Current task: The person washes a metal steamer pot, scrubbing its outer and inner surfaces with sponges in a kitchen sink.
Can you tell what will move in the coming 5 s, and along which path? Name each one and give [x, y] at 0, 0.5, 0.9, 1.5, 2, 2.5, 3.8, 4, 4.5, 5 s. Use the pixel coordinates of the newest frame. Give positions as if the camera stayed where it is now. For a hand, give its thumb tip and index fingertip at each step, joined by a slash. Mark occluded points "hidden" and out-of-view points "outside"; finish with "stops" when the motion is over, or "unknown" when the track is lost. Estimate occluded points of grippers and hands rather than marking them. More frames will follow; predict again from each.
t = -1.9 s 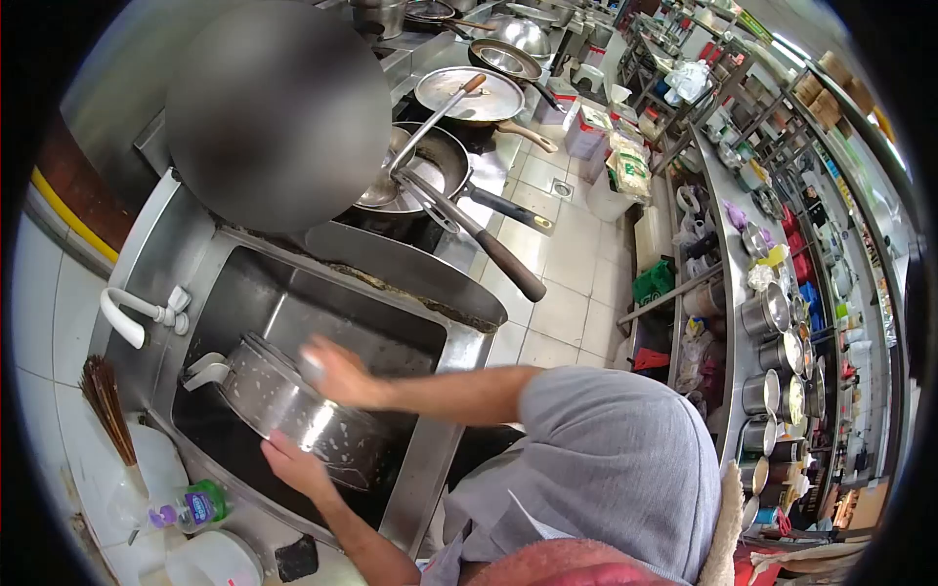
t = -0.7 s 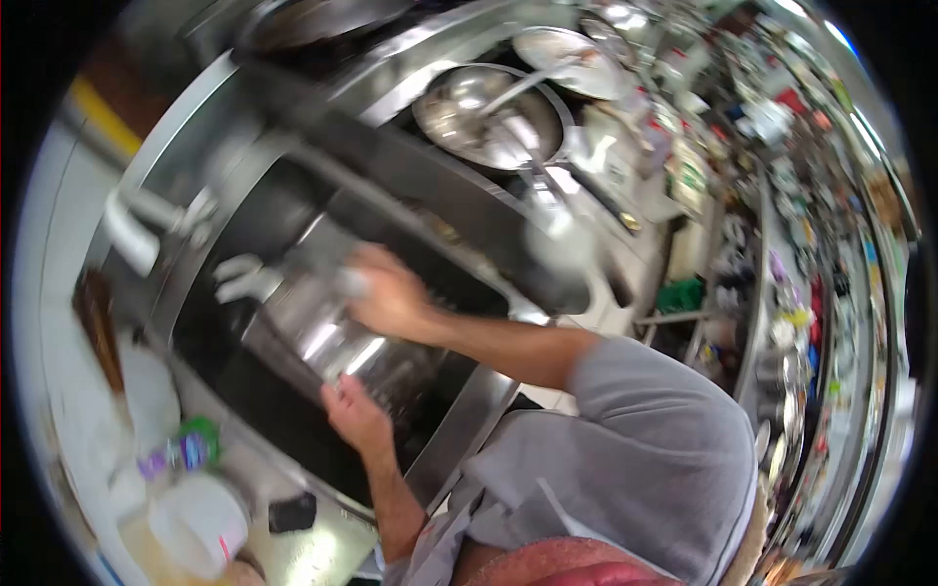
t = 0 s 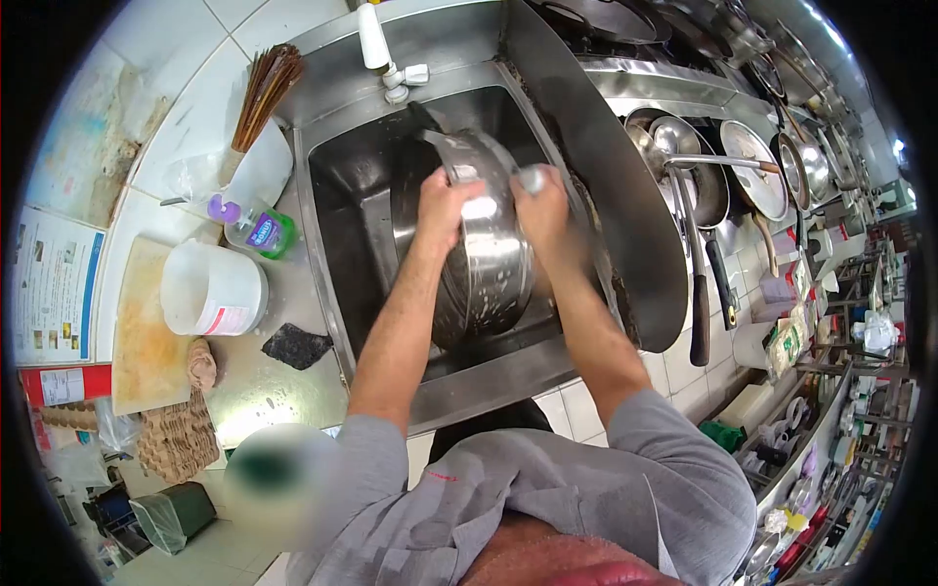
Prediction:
metal steamer pot with black handles: [469, 237] [448, 234] [409, 243] [478, 244] [456, 251] [468, 244] [444, 254] [419, 272] [399, 265] [389, 264]
green sponge with dark scouring pad: [531, 180] [514, 182] [393, 126] [526, 245] [526, 190] [539, 165] [587, 270] [579, 266] [175, 233] [166, 238]
left hand: [482, 182]/[478, 169] [461, 322]/[439, 303] [418, 347]/[398, 327] [492, 170]/[478, 183] [460, 195]/[450, 200] [499, 245]/[449, 211] [434, 240]/[426, 229] [395, 245]/[396, 240] [344, 262]/[333, 232] [306, 395]/[294, 379]
right hand: [515, 179]/[529, 172] [496, 189]/[508, 185] [392, 142]/[400, 136] [525, 240]/[540, 234] [506, 202]/[515, 189] [516, 170]/[519, 169] [609, 233]/[572, 234] [597, 236]/[571, 225] [167, 241]/[169, 225] [225, 292]/[221, 293]

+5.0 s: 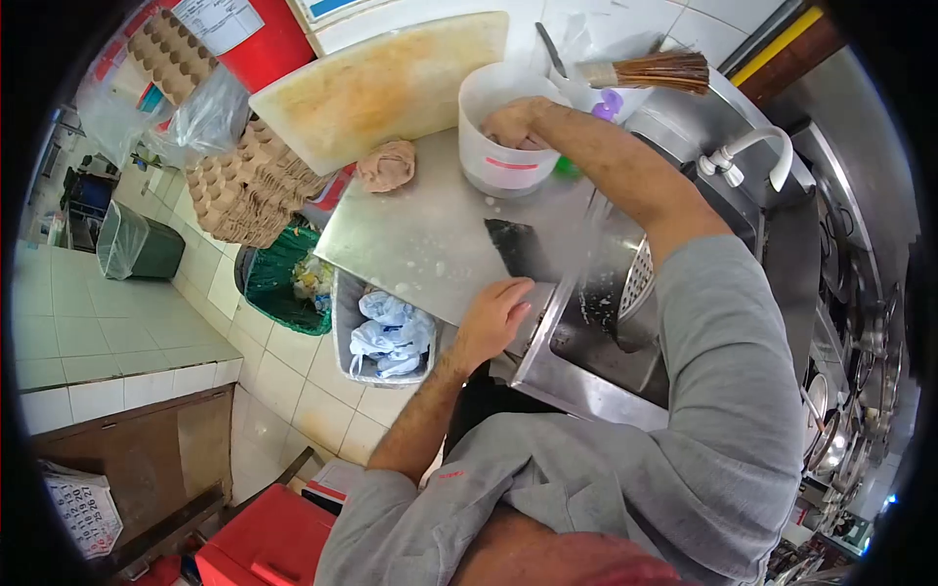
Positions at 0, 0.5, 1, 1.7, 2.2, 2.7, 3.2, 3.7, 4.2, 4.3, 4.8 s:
metal steamer pot with black handles: [623, 278] [623, 278] [641, 257] [636, 286] [635, 281] [655, 287] [656, 290] [650, 257] [642, 252] [640, 250] [663, 259]
green sponge with dark scouring pad: [650, 98] [621, 80] [637, 281] [642, 252] [642, 317] [678, 242] [706, 233] [739, 250] [687, 224] [666, 247] [699, 225]
left hand: [528, 307]/[531, 284] [579, 268]/[580, 241] [686, 192]/[670, 163] [677, 220]/[664, 194] [693, 219]/[678, 207] [703, 239]/[682, 241] [696, 279]/[675, 281] [676, 305]/[670, 274] [634, 284]/[635, 280] [632, 284]/[632, 280] [731, 239]/[723, 209]
right hand: [515, 147]/[499, 141] [637, 85]/[637, 98] [655, 267]/[637, 247] [658, 235]/[648, 233] [645, 303]/[636, 293] [682, 229]/[684, 230] [702, 224]/[703, 226] [736, 237]/[736, 240] [681, 218]/[686, 217] [667, 236]/[673, 232] [690, 217]/[692, 215]

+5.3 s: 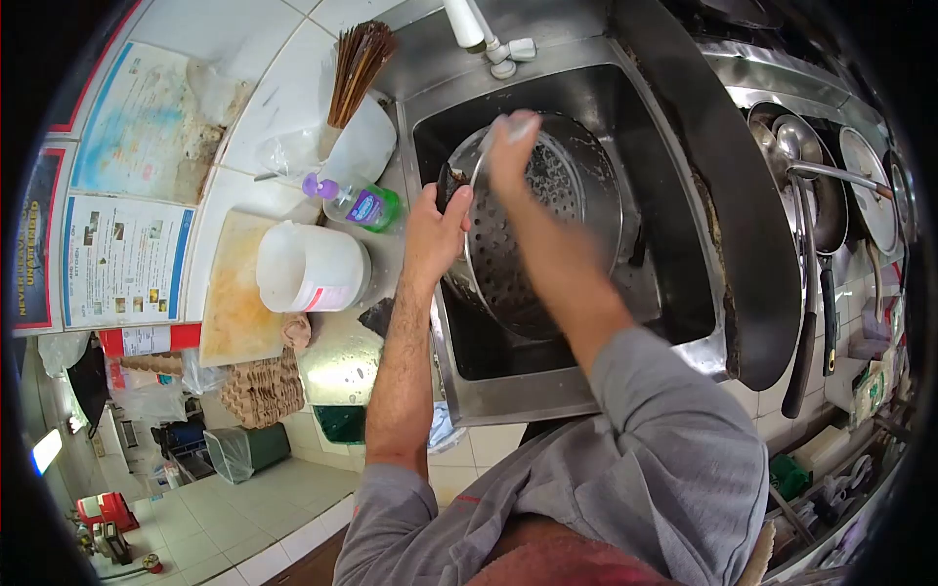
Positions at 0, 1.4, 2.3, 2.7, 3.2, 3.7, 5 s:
metal steamer pot with black handles: [535, 223] [506, 188] [545, 228] [528, 229] [522, 238] [492, 281] [484, 278]
green sponge with dark scouring pad: [517, 129] [505, 215] [526, 129] [504, 137] [463, 153] [396, 185] [448, 163]
left hand: [469, 186]/[462, 199] [501, 267]/[491, 266] [462, 205]/[461, 226] [453, 217]/[452, 236] [449, 220]/[454, 239] [441, 209]/[451, 212] [406, 286]/[389, 271]
right hand: [499, 120]/[513, 116] [500, 187]/[506, 184] [533, 111]/[539, 121] [538, 320]/[532, 307] [514, 335]/[522, 325] [391, 194]/[382, 154] [438, 162]/[426, 136]

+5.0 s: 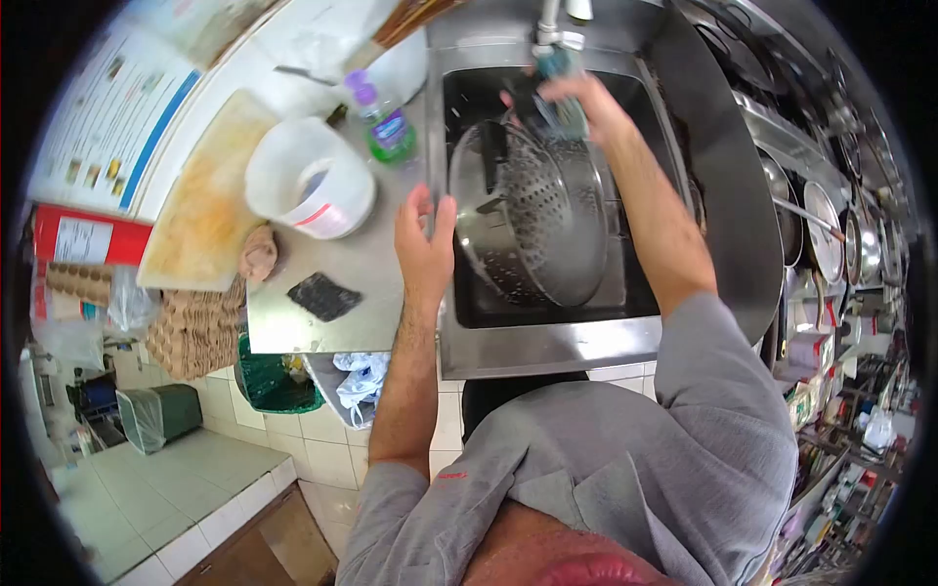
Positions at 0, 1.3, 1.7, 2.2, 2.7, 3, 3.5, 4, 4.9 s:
metal steamer pot with black handles: [531, 212] [582, 170] [578, 170] [579, 177] [521, 216] [524, 259] [518, 258] [563, 188] [576, 167]
green sponge with dark scouring pad: [545, 95] [505, 121] [545, 118] [513, 214] [325, 81] [315, 178] [323, 181] [576, 141] [486, 141]
left hand: [448, 203]/[422, 188] [525, 137]/[505, 144] [525, 138]/[507, 144] [522, 134]/[506, 143] [511, 142]/[493, 128] [538, 169]/[523, 140] [524, 159]/[508, 136] [512, 129]/[510, 140] [524, 139]/[517, 145]
right hand: [544, 89]/[528, 67] [526, 122]/[506, 121] [559, 143]/[540, 127] [512, 185]/[477, 197] [325, 109]/[319, 75] [316, 169]/[304, 167] [326, 179]/[324, 172] [574, 140]/[568, 133] [486, 136]/[489, 131]

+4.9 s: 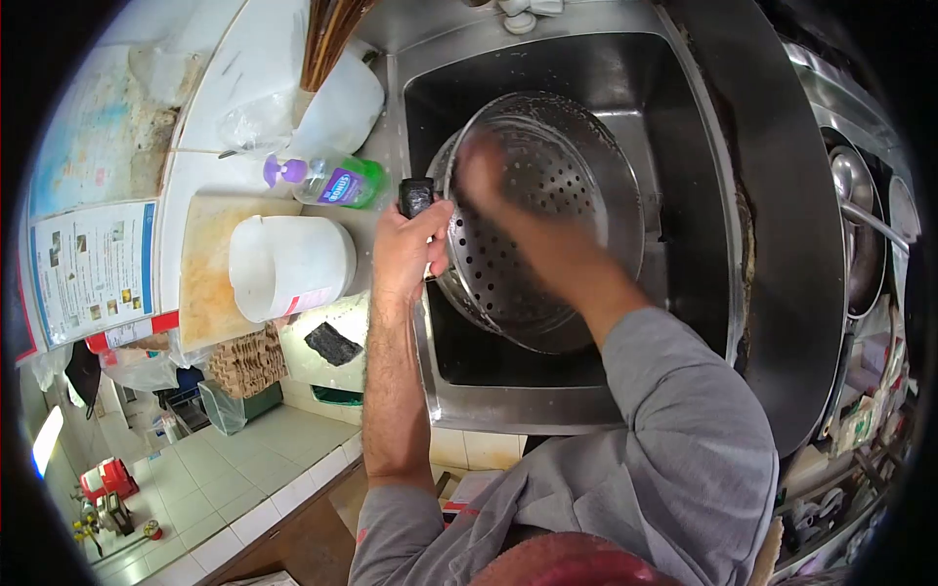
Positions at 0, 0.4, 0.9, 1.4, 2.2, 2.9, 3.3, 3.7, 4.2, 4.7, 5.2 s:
green sponge with dark scouring pad: [472, 154] [552, 161] [567, 173] [476, 149] [585, 239] [577, 256] [525, 138] [518, 129] [584, 226] [529, 301] [516, 269]
left hand: [450, 205]/[442, 215] [451, 208]/[441, 213] [451, 210]/[441, 213] [452, 210]/[441, 212] [450, 210]/[438, 209] [454, 224]/[441, 221] stops
right hand: [471, 148]/[473, 140] [544, 164]/[546, 158] [561, 184]/[559, 179] [476, 156]/[478, 149] [574, 214]/[581, 203] [572, 264]/[568, 247] [522, 150]/[520, 139] [512, 139]/[513, 141] [580, 214]/[581, 210] [531, 293]/[531, 292] [528, 263]/[515, 246]

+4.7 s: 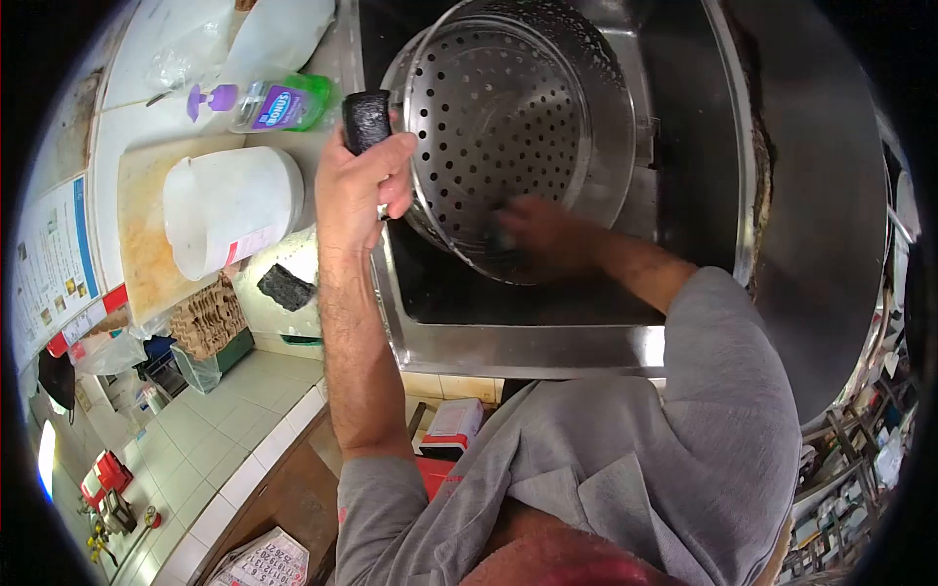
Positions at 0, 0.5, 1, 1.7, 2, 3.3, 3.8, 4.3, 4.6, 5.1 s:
green sponge with dark scouring pad: [506, 226] [490, 189] [499, 56] [423, 136] [559, 169] [421, 123] [490, 199] [425, 179] [559, 154] [554, 119]
right hand: [508, 216]/[507, 215] [505, 182]/[489, 163] [496, 86]/[491, 78] [443, 138]/[425, 119] [538, 169]/[543, 156] [454, 137]/[435, 124] [478, 202]/[496, 194] [445, 185]/[420, 170] [567, 167]/[560, 136] [538, 120]/[547, 105]

